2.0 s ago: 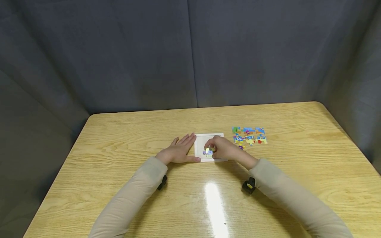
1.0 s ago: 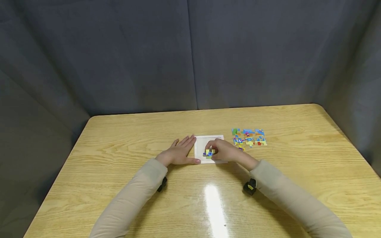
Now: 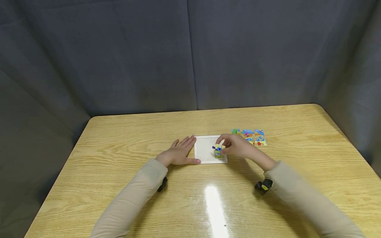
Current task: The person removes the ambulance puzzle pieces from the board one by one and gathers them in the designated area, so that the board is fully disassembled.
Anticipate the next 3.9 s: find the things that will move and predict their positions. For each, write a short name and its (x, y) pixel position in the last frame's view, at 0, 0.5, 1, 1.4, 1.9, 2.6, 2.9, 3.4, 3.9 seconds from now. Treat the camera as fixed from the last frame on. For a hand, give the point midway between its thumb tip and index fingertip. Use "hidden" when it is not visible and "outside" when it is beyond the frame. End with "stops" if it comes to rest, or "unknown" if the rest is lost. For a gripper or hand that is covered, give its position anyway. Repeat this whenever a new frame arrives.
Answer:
yellow puzzle piece with blue wheel and purple tab: (218, 149) (231, 145) (241, 146) (250, 147) (253, 149) stops
right hand: (218, 148) (233, 145) (243, 144) (252, 144) (254, 145) (254, 145) (253, 145) (254, 145) (247, 141)

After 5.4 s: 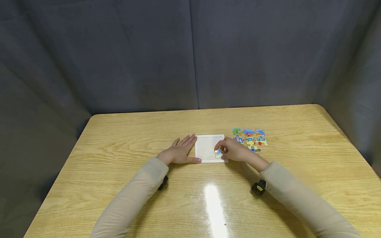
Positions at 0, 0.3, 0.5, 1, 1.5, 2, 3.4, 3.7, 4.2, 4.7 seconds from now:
yellow corner puzzle piece with blue wheel: (219, 153) (218, 154) (218, 153) (217, 153) (219, 150) (231, 143) (264, 147) stops
right hand: (218, 153) (218, 153) (217, 153) (217, 149) (222, 147) (232, 142) (264, 143) stops

